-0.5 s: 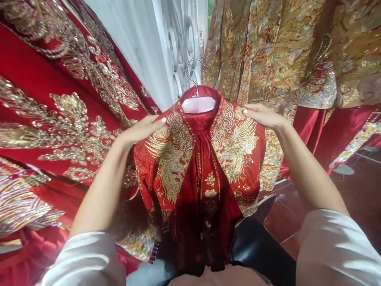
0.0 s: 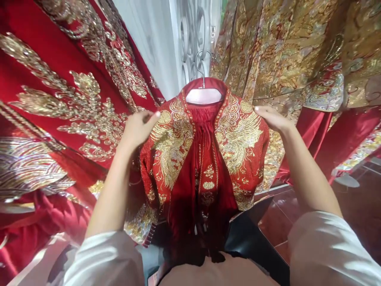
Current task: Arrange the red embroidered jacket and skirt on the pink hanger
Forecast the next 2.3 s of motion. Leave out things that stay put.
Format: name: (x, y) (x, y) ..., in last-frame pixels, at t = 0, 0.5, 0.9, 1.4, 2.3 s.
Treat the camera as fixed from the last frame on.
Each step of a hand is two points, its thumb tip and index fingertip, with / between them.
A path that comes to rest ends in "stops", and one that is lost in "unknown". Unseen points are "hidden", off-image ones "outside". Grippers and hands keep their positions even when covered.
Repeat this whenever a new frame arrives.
red embroidered jacket: (185, 147) (183, 146) (178, 148) (204, 145) (201, 141)
left hand: (162, 112)/(160, 119) (169, 148)/(162, 142) (165, 193)/(159, 185) unknown
right hand: (250, 109)/(247, 115) (248, 146)/(267, 131) (258, 182)/(265, 175) (211, 190)/(210, 185) (228, 205)/(230, 202)

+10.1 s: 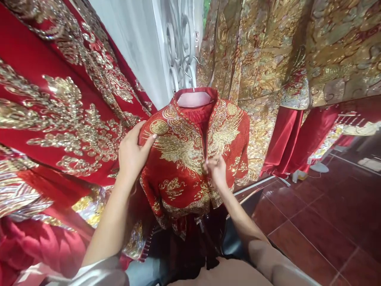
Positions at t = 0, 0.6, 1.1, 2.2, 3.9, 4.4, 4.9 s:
red embroidered jacket: (195, 159) (181, 154) (180, 157) (190, 145) stops
left hand: (154, 136)/(146, 123) (124, 117)/(132, 127) (134, 120)/(141, 123) (208, 202)/(203, 199) (202, 211)/(203, 214) (201, 212)/(203, 217) (203, 208)/(206, 217)
right hand: (207, 162)/(214, 160) (244, 133)/(251, 122) (226, 193)/(226, 195) (216, 208)/(215, 206) (204, 210)/(205, 217) unknown

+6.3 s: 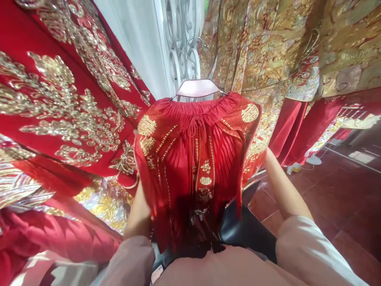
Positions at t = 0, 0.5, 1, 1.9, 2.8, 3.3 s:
red embroidered jacket: (257, 149) (249, 186) (244, 206) (245, 212) stops

